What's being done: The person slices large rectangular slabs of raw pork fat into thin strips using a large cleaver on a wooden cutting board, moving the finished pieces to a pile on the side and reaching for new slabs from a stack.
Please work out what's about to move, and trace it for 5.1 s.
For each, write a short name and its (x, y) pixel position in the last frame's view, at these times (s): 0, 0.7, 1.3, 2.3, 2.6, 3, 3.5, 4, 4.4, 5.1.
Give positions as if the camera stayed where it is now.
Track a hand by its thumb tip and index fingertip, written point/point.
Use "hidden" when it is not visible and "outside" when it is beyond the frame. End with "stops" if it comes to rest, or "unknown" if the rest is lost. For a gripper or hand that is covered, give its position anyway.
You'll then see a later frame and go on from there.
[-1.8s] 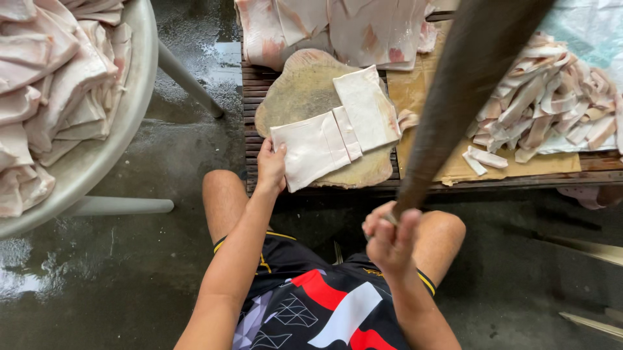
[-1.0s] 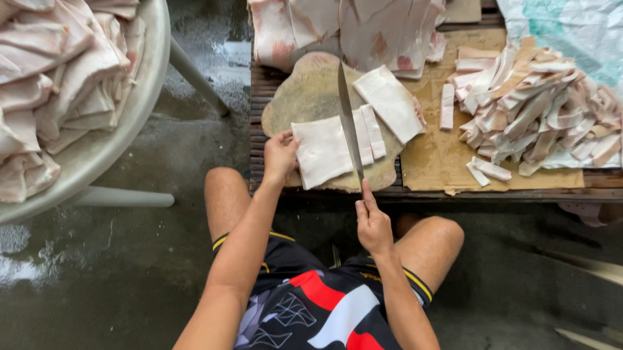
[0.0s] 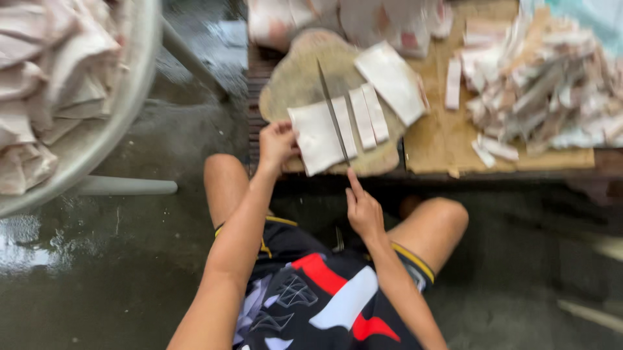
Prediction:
long steel cleaver knife: (336, 124) (339, 146) (365, 117) (350, 117) (398, 87) (322, 124) (331, 130) (324, 135) (357, 98) (356, 124)
rectangular pork fat slab: (320, 136) (334, 145) (320, 134) (318, 134) (319, 136) (319, 136) (324, 133) (321, 149) (322, 155) (350, 132)
left hand: (298, 136)/(297, 130) (327, 150)/(334, 142) (306, 138)/(305, 134) (312, 138)/(309, 138) (298, 142)/(298, 141) (301, 143)/(301, 143) (328, 127)/(307, 113) (314, 157)/(312, 151) (309, 153)/(307, 150) (347, 147)/(350, 129)
right hand: (349, 192)/(351, 170) (345, 222)/(353, 198) (366, 190)/(375, 166) (356, 194)/(362, 170) (384, 214)/(402, 190) (339, 197)/(340, 175) (343, 195)/(348, 172) (343, 205)/(346, 180) (366, 206)/(375, 184) (360, 203)/(366, 184)

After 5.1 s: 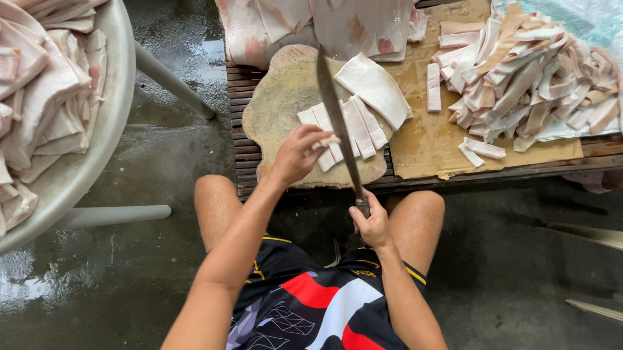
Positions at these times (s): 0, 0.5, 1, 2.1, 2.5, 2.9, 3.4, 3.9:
long steel cleaver knife: (340, 128) (381, 128) (375, 122) (375, 129) (361, 155) (368, 156) (481, 100) (526, 117)
rectangular pork fat slab: (331, 139) (347, 136) (343, 134) (341, 147) (329, 156) (333, 162) (507, 43) hidden
narrow pork fat slab: (375, 89) (375, 89) (375, 89) (375, 89) (375, 89) (375, 89) (375, 89) (356, 108)
left hand: (331, 153)/(332, 136) (307, 168)/(361, 126) (315, 167)/(364, 121) (318, 168)/(356, 132) (335, 168)/(331, 152) (330, 176)/(324, 162) (485, 91)/(489, 64) (375, 72)/(358, 46)
right hand: (350, 209)/(355, 188) (368, 185)/(367, 190) (357, 181)/(358, 187) (367, 178)/(375, 179) (348, 206)/(350, 210) (350, 213)/(354, 214) (428, 177)/(431, 175) (484, 145)/(485, 149)

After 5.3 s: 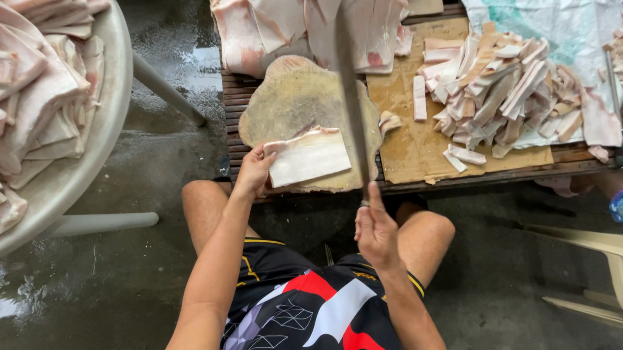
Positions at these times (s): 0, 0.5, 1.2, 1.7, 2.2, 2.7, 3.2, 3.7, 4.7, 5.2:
long steel cleaver knife: (353, 102) (337, 138) (338, 115) (330, 139) (318, 140) (333, 132) (332, 126) (373, 105) (306, 132) (303, 148)
left hand: (277, 154)/(281, 145) (277, 158)/(280, 149) (278, 151)/(281, 146) (279, 151)/(281, 146) (284, 150)/(285, 148) (284, 152)/(286, 150) (293, 148)/(292, 146) (292, 149)/(292, 150) (282, 149)/(284, 148) (281, 150)/(282, 150)
right hand: (360, 211)/(373, 183) (349, 209)/(352, 186) (353, 212)/(360, 184) (343, 205)/(347, 183) (333, 209)/(337, 186) (337, 214)/(342, 192) (341, 207)/(346, 185) (365, 228)/(383, 204) (331, 210)/(333, 184) (326, 219)/(325, 195)

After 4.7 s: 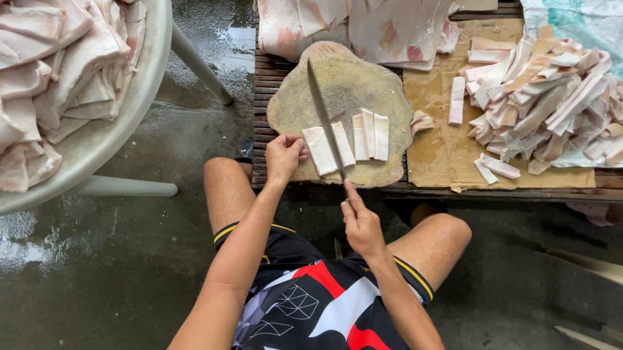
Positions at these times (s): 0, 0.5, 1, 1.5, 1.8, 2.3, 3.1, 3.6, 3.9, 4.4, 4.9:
long steel cleaver knife: (327, 126) (323, 143) (374, 127) (424, 141) (380, 136) (396, 137) (467, 130) (480, 137) (453, 137) (409, 35) outside
narrow pork fat slab: (328, 148) (328, 148) (359, 140) (374, 126) (359, 127) (371, 131) (489, 69) hidden hidden hidden hidden
small pork fat scrap: (422, 122) (422, 122) (422, 122) (422, 122) (422, 122) (422, 122) (408, 139) (402, 147) (420, 141) (455, 128) (455, 128)
left hand: (301, 141)/(302, 141) (300, 142)/(301, 142) (343, 131)/(327, 122) (368, 140)/(350, 107) (349, 144)/(336, 129) (360, 154)/(349, 130) (466, 99)/(449, 76) (422, 132)/(417, 119) (435, 76)/(436, 72) outside outside
right hand: (345, 207)/(349, 181) (338, 215)/(340, 192) (369, 203)/(385, 179) (394, 203)/(414, 184) (376, 204)/(391, 184) (378, 196)/(408, 173) (411, 191)/(435, 178) (426, 186)/(449, 176) (411, 191)/(431, 176) (388, 109)/(407, 87) (394, 15)/outside

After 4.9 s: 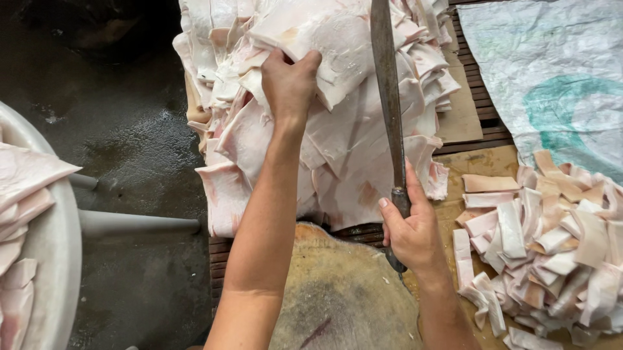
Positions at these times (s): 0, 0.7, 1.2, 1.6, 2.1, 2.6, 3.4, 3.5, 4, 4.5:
long steel cleaver knife: (389, 112) (394, 319) (377, 336) (387, 344) outside outside (381, 348) (379, 348) (372, 349) outside
square pork fat slab: (316, 44) (318, 322) (308, 348) (322, 348) outside outside outside outside outside outside
left hand: (312, 57)/(304, 58) (292, 318)/(275, 330) (282, 305)/(245, 270) (310, 281)/(291, 265) (308, 337)/(306, 301) outside outside outside (266, 330)/(266, 312) (263, 324)/(267, 305)
right hand: (382, 202)/(402, 159) outside outside outside outside outside outside outside outside outside

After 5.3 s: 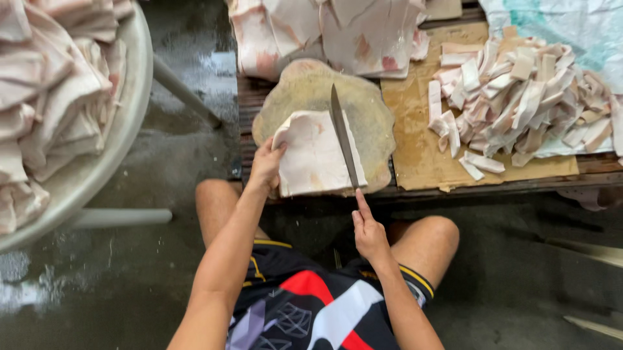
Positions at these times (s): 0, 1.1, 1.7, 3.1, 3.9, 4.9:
long steel cleaver knife: (346, 146) (334, 138) (343, 127) (338, 125) (359, 136) (343, 146)
square pork fat slab: (317, 153) (302, 153) (317, 151) (340, 160) (315, 151) (317, 158)
left hand: (285, 142)/(287, 133) (274, 148)/(275, 139) (292, 142)/(292, 132) (327, 162)/(328, 152) (291, 141)/(284, 134) (287, 150)/(286, 133)
right hand: (355, 212)/(359, 190) (353, 212)/(356, 189) (355, 203)/(360, 181) (347, 205)/(352, 192) (365, 199)/(372, 176) (350, 206)/(352, 183)

